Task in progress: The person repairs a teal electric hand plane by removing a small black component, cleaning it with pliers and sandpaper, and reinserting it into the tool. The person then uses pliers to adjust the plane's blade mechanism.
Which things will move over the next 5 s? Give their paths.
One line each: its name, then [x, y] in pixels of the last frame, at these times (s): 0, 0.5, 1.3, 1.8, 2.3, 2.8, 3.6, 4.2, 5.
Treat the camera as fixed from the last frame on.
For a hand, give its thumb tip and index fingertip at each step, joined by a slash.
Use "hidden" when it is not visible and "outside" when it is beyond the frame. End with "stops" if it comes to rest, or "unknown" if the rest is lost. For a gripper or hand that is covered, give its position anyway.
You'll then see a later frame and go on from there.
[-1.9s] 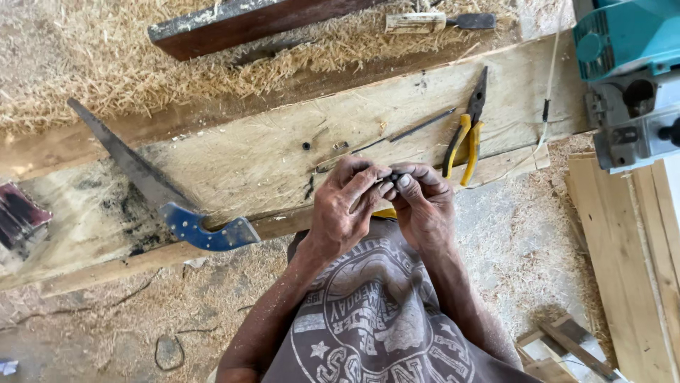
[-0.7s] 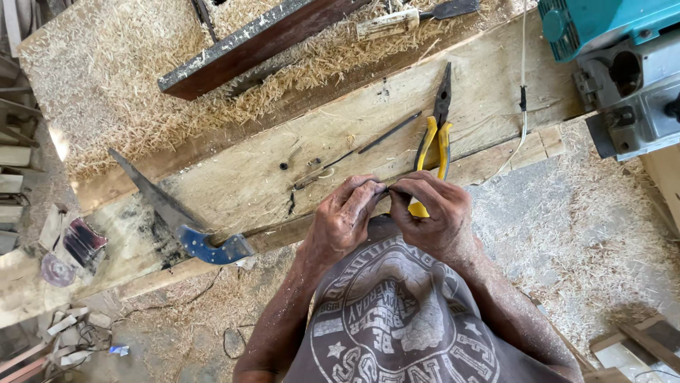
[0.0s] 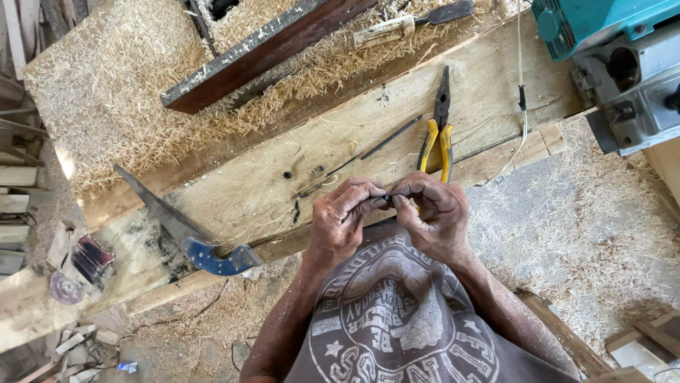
teal electric hand planer: [613, 55] [613, 55] [613, 55] [613, 55] [613, 55] [613, 55] outside outside outside
small black carbon brush: [387, 198] [386, 196] [384, 195] [378, 194] [378, 193] [430, 200] outside outside hidden
left hand: [378, 200]/[383, 193] [377, 200]/[382, 189] [374, 198]/[379, 190] [374, 199]/[376, 193] [370, 201]/[369, 193] [421, 210]/[428, 206] outside outside outside
right hand: [399, 198]/[397, 198] [395, 201]/[396, 197] [393, 198]/[395, 194] [394, 197]/[387, 194] [389, 201]/[387, 187] [433, 211]/[443, 203] [678, 139]/outside outside outside

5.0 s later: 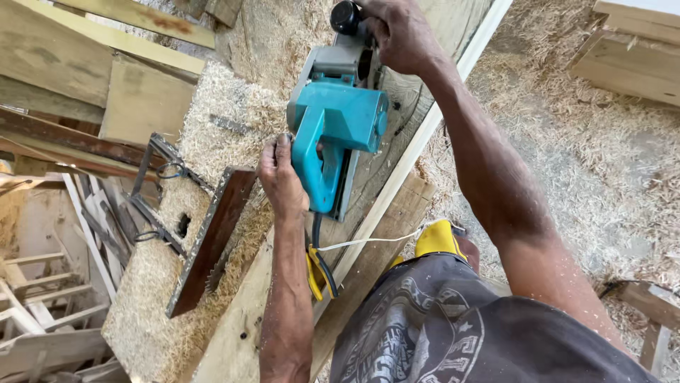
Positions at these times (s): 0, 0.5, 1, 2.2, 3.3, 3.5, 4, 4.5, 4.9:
teal electric hand planer: [338, 115] [352, 114] [362, 108] [351, 153] stops
yellow-handled needle-nose pliers: [317, 266] [317, 266] [317, 266] [317, 266] [356, 299] [386, 292] [450, 270] [456, 267] [459, 233]
small black carbon brush: hidden hidden hidden [269, 231] [310, 264] [336, 254] [389, 235] [395, 231] [399, 184]
left hand: [284, 133]/[297, 136] [295, 144]/[306, 139] [318, 162]/[321, 151] [263, 233]/[260, 228] [305, 271]/[309, 261] [333, 264]/[335, 253] [384, 243]/[385, 234] [393, 239]/[394, 230] [376, 224]/[374, 208]
right hand: [381, 18]/[367, 2] [332, 224]/[344, 176] [383, 197]/[381, 136] [321, 254]/[328, 231] [371, 320]/[358, 286] [405, 312]/[387, 274] [473, 296]/[455, 248] [487, 301]/[464, 245] [481, 272]/[467, 217]

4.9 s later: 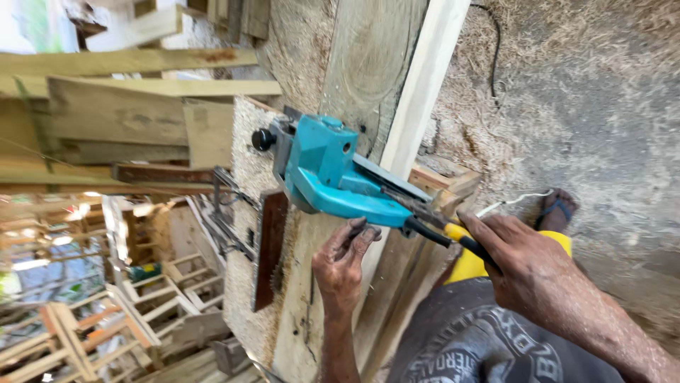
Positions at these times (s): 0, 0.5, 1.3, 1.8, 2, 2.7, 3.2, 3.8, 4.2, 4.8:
yellow-handled needle-nose pliers: [450, 229] [407, 191] [399, 190] [395, 187] [402, 187] [406, 187] [417, 189] [410, 242] [375, 243] [301, 281]
small black carbon brush: [382, 189] [355, 154] [359, 158] [364, 157] [365, 158] [369, 159] [367, 155] [331, 213] [280, 308] outside
left hand: [368, 233]/[365, 217] [363, 225]/[365, 219] [372, 233]/[371, 224] [375, 232]/[376, 223] [372, 232]/[373, 224] [362, 178]/[353, 145] [350, 172]/[352, 142] [328, 220]/[329, 207] [281, 317]/[273, 308] outside
right hand: [492, 267]/[460, 209] [449, 228]/[425, 178] [431, 233]/[425, 192] [429, 230]/[428, 212] [435, 228]/[435, 211] [442, 223]/[440, 215] [458, 227]/[455, 213] [434, 271]/[426, 256] [385, 273]/[389, 254] [304, 341]/[294, 331]

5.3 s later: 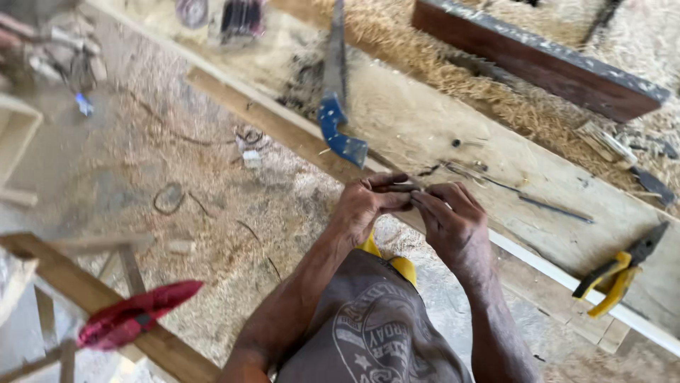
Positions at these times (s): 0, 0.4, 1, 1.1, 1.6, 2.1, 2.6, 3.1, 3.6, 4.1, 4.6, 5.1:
small black carbon brush: [412, 189] [337, 141] [300, 70] [303, 72] [323, 73] [293, 52] [276, 50] [271, 50] [273, 58] [278, 66] [278, 65] [276, 55]
dark red sandpaper piece: [242, 17] [242, 17] [286, 34] [295, 39] [264, 21] [276, 48] [274, 38] [261, 45] [255, 47] [255, 42] [250, 41] [254, 49]
left hand: [402, 196]/[406, 177] [335, 149]/[341, 140] [295, 55]/[292, 14] [299, 56]/[306, 18] [255, 19]/[259, 20] [274, 49]/[270, 26] [276, 44]/[283, 37] [270, 70]/[270, 66] [270, 75]/[265, 53] [269, 80]/[256, 52] [266, 76]/[253, 50] [269, 79]/[258, 54]
right hand: [419, 203]/[418, 194] [337, 144]/[335, 136] [301, 72]/[305, 73] [303, 72]/[308, 74] [322, 72]/[327, 74] [292, 53]/[295, 54] [279, 54]/[276, 48] [273, 53]/[271, 46] [277, 60]/[273, 53] [280, 61]/[282, 62] stops

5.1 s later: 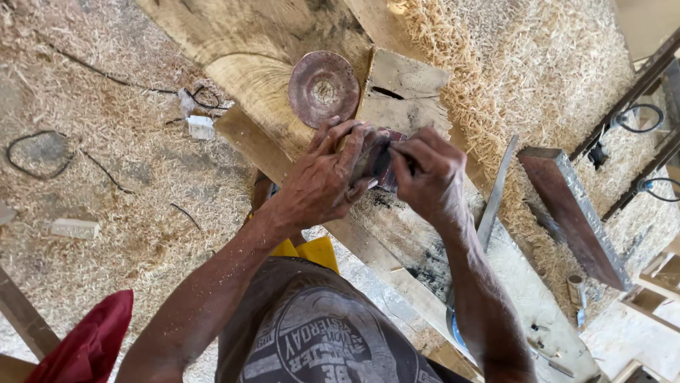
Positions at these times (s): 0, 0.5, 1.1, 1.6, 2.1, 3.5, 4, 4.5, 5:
small black carbon brush: [390, 147] [390, 153] [394, 148] [382, 169] [411, 178] [474, 288] [480, 300] [501, 296] [525, 326]
dark red sandpaper piece: [382, 160] [384, 156] [405, 134] [404, 151] [407, 143] [535, 115] stops
left hand: [368, 185]/[361, 126] [368, 185]/[366, 127] [367, 184]/[364, 124] [368, 175]/[369, 122] [376, 166]/[387, 135] [522, 245]/[531, 243] [502, 256]/[508, 252] [509, 263]/[514, 260] [527, 324]/[537, 316]
right hand: [393, 160]/[392, 162] [391, 161]/[390, 164] [394, 159]/[391, 159] [389, 163]/[389, 162] [419, 183]/[417, 175] [475, 294]/[473, 291] [481, 302]/[482, 297] [499, 299]/[504, 294] [523, 327]/[527, 326]

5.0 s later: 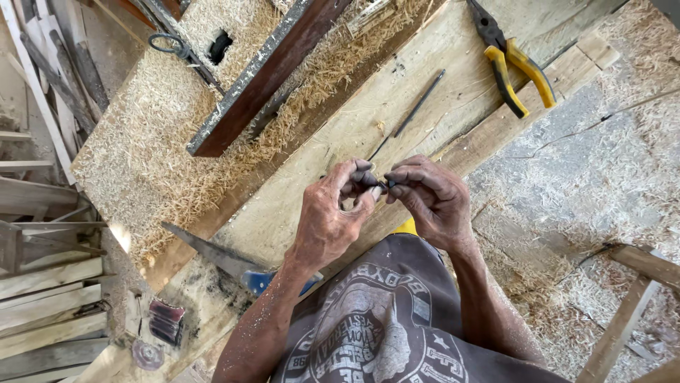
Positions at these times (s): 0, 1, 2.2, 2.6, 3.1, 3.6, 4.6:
small black carbon brush: [389, 183] [411, 169] [406, 173] [400, 180] [407, 194] [404, 194] [409, 146]
left hand: [373, 193]/[368, 163] [400, 175]/[397, 138] [399, 178]/[390, 142] [397, 198]/[393, 162] [403, 209]/[400, 192] [397, 207]/[392, 197] [366, 151]/[367, 137]
right hand: [389, 189]/[391, 177] [413, 172]/[417, 161] [410, 179]/[410, 165] [415, 190]/[415, 176] [416, 192]/[418, 188] [412, 190]/[412, 186] [417, 147]/[412, 137]

